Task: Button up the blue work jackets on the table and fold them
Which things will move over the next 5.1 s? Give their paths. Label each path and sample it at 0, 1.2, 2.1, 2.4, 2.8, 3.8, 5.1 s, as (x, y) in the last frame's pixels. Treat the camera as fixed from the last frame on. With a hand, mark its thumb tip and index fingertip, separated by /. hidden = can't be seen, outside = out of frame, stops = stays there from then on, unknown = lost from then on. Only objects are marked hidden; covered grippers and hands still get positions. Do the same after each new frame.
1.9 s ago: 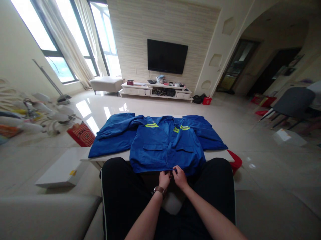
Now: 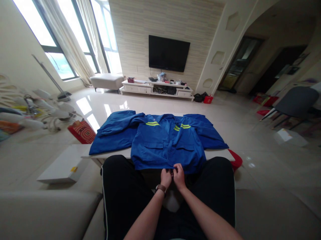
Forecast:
left hand: (172, 168)/(172, 169) (167, 170)/(165, 171) (167, 172)/(168, 175) (167, 173)/(168, 175) (166, 173)/(169, 174) (168, 172)/(170, 174) (171, 172)/(169, 175)
right hand: (175, 169)/(174, 168) (172, 169)/(173, 174) (174, 159)/(176, 159) (176, 160)/(177, 160) (176, 162)/(176, 156) stops

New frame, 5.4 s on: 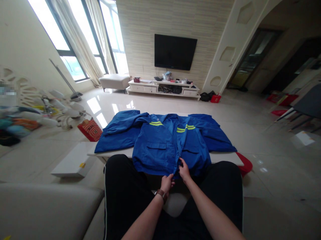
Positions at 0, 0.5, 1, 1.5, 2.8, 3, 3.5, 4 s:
left hand: (174, 173)/(172, 177) (173, 174)/(173, 177) (174, 170)/(173, 175) (172, 158)/(173, 156) (172, 157)/(173, 158) (172, 156)/(172, 158) stops
right hand: (179, 165)/(178, 158) (179, 166)/(177, 158) (176, 158)/(175, 157) (179, 159)/(175, 157) (175, 158)/(173, 158) stops

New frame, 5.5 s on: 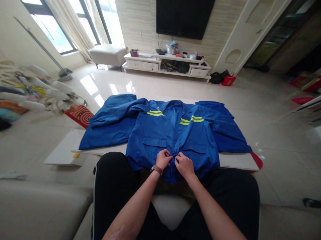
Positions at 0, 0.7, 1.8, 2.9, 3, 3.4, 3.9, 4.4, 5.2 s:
blue work jacket with yellow reflective stripes: (174, 138) (174, 138) (175, 139) (176, 135) (175, 134) (175, 133) (175, 131) (176, 133) (174, 134)
left hand: (172, 156)/(171, 156) (172, 156)/(170, 156) (171, 158)/(170, 157) (173, 144)/(174, 145) (175, 145)/(175, 146) (179, 147)/(177, 146) (177, 145)/(176, 142) (175, 144)/(179, 139) (172, 140)/(173, 141)
right hand: (176, 159)/(176, 161) (176, 161)/(175, 160) (176, 161)/(174, 156) (180, 144)/(176, 146) (179, 144)/(177, 147) (181, 143)/(179, 143) (181, 138)/(182, 141) (182, 139)/(175, 132) (180, 139)/(177, 139)

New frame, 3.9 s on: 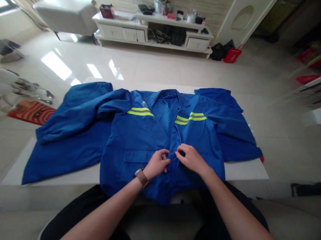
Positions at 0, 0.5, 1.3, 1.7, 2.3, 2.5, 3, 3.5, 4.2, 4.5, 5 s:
left hand: (171, 161)/(171, 155) (169, 162)/(174, 152) (165, 151)/(167, 150) (167, 151)/(169, 152) (167, 150)/(166, 152) (169, 149)/(167, 152) (169, 149)/(168, 152) (168, 149)/(166, 149) (167, 150)/(166, 147) (168, 149)/(167, 147) (165, 150)/(169, 148)
right hand: (177, 152)/(178, 157) (178, 153)/(169, 143) (175, 152)/(171, 151) (173, 149)/(170, 149) (172, 151)/(170, 147) (173, 151)/(171, 150) (173, 152)/(171, 152) (172, 152)/(171, 152) (171, 153)/(170, 152) (172, 152)/(169, 151) (168, 153)/(168, 147)

